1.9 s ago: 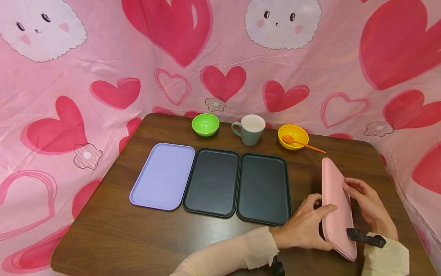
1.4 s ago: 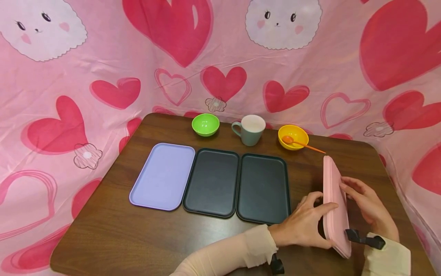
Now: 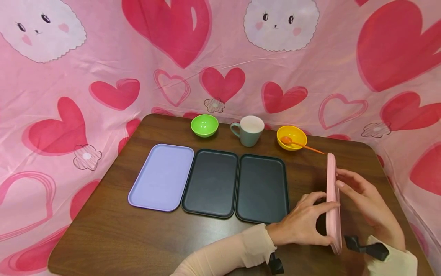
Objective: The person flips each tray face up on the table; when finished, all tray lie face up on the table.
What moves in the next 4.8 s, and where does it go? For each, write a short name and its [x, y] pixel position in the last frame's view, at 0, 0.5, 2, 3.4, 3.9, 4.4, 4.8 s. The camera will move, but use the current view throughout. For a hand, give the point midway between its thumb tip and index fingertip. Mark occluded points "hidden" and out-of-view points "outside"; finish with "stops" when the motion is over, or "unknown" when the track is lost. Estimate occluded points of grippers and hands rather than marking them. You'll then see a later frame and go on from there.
pink tray: [333, 202] [334, 200] [333, 195] [323, 194] [323, 195] [328, 197] [329, 198]
left hand: [341, 225] [345, 227] [358, 239] [356, 240] [349, 233] [323, 206] [313, 199]
right hand: [338, 179] [342, 178] [347, 184] [349, 190] [349, 191] [356, 190] [360, 191]

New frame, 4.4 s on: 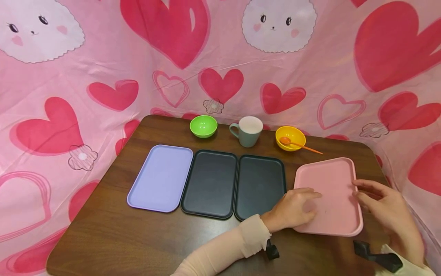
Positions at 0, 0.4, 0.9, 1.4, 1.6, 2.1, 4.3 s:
pink tray: [327, 197] [328, 198] [332, 198] [335, 197] [336, 197] [335, 197] [324, 195]
left hand: [322, 206] [312, 199] [308, 199] [308, 204] [309, 205] [308, 203] [308, 216]
right hand: [355, 190] [359, 191] [364, 192] [368, 194] stops

